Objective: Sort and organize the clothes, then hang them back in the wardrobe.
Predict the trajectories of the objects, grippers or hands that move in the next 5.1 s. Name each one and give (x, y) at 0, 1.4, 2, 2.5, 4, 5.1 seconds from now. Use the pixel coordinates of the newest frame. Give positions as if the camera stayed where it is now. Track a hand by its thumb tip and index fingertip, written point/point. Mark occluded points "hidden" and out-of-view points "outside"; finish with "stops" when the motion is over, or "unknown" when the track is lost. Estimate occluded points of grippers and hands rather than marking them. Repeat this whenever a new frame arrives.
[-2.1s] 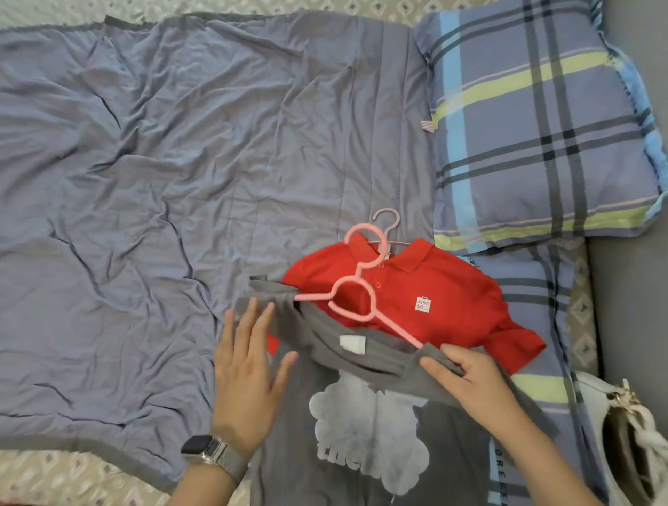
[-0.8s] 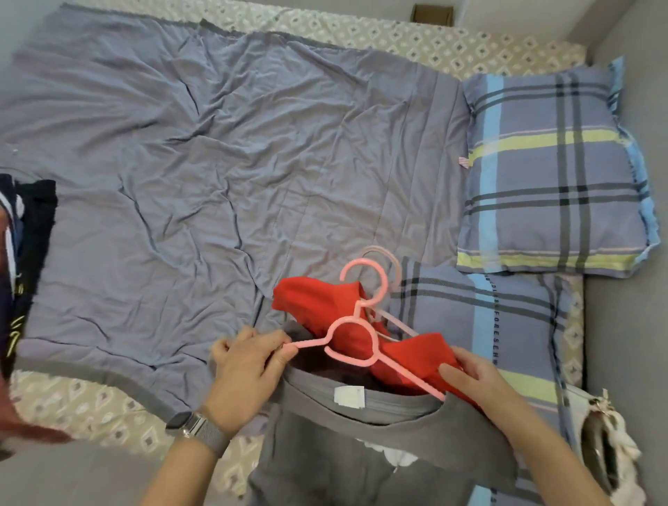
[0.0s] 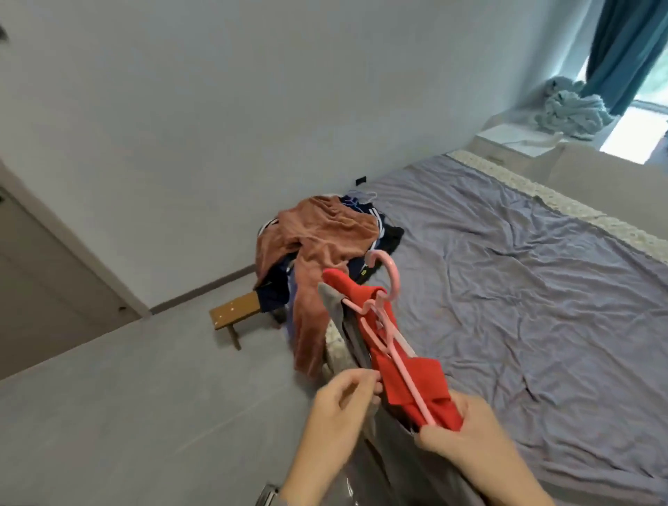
gray printed T-shirt on pink hanger: (386, 449) outside hidden hidden hidden hidden

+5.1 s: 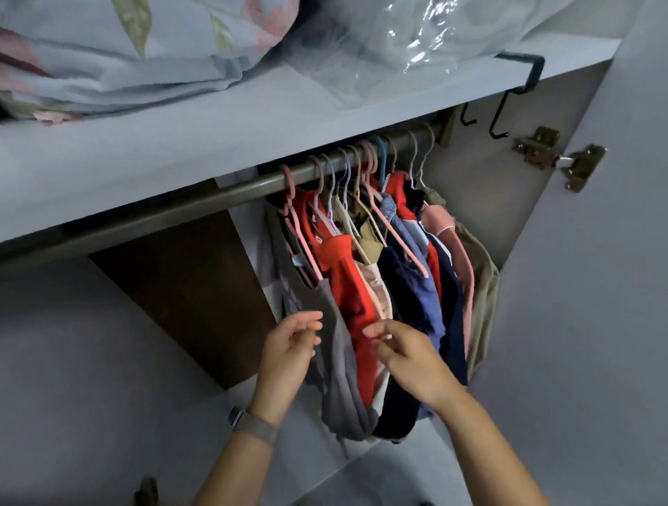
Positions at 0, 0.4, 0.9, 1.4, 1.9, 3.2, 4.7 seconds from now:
left hand: (309, 329)/(324, 313) (552, 414)/(581, 404) outside unknown
right hand: (376, 344)/(362, 330) (637, 477)/(631, 466) unknown

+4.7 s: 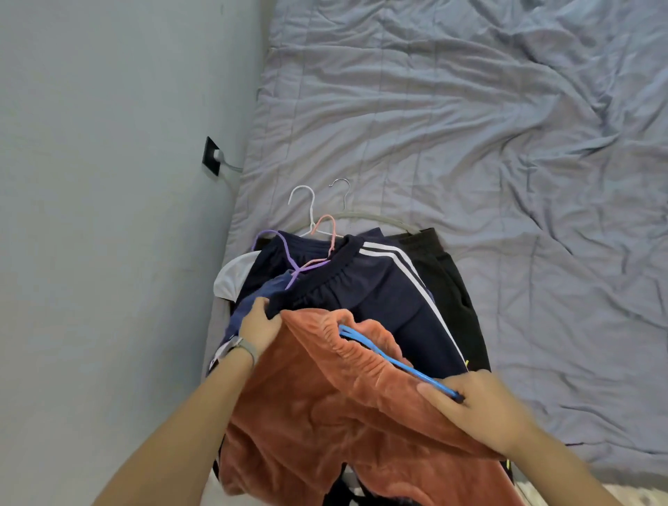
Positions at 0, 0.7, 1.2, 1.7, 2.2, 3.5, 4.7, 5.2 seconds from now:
rust fleece pants on blue hanger: (350, 407) outside hidden hidden hidden hidden hidden hidden
navy white-striped pants on purple hanger: (381, 303) (537, 435) hidden hidden hidden hidden hidden hidden
left hand: (284, 315)/(272, 305) (429, 492)/(406, 412) unknown
right hand: (421, 387)/(446, 409) (587, 471)/(625, 411) outside unknown

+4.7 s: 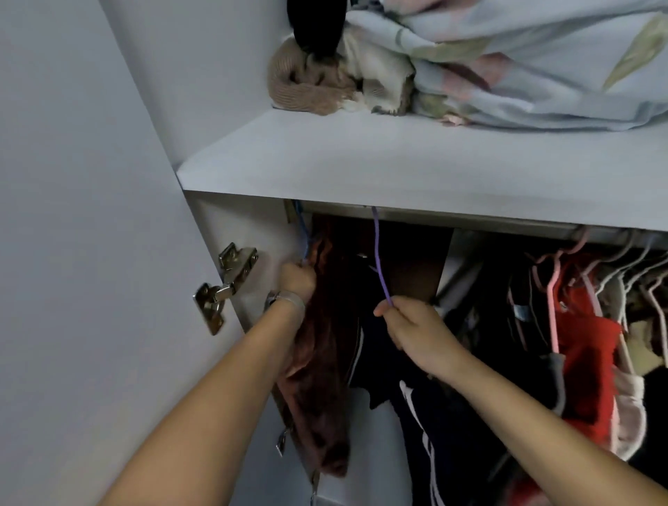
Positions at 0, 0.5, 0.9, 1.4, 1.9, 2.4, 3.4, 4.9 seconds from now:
rust fleece pants on blue hanger: (318, 360) (256, 332) stops
navy white-striped pants on purple hanger: (412, 402) (344, 365) (324, 335) stops
left hand: (312, 262)/(315, 276) (294, 353)/(298, 329) (336, 403)/(343, 387) outside unknown
right hand: (386, 304)/(372, 315) (332, 286)/(336, 281) (381, 360)/(377, 353) outside unknown

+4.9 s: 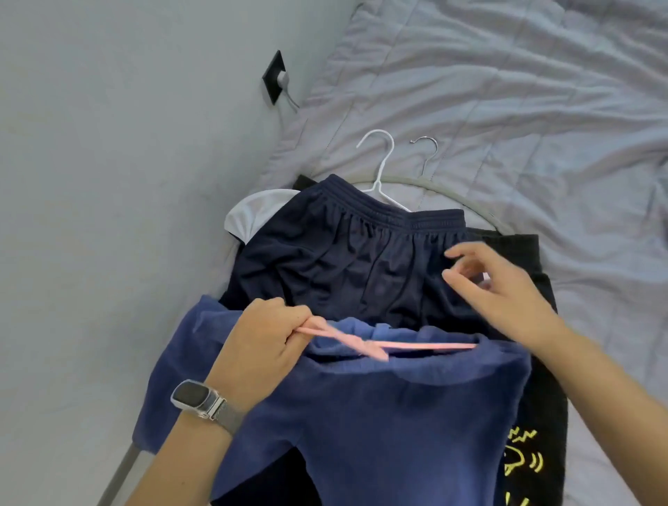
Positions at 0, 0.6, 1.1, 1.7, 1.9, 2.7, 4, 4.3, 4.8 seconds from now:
blue pants on pink hanger: (365, 417) (366, 439) outside hidden hidden hidden hidden hidden hidden
navy shorts on white hanger: (350, 261) (338, 286) outside hidden hidden hidden hidden hidden hidden
left hand: (317, 313)/(294, 341) (280, 344)/(278, 367) outside unknown
right hand: (441, 276)/(443, 268) (417, 319)/(436, 342) unknown

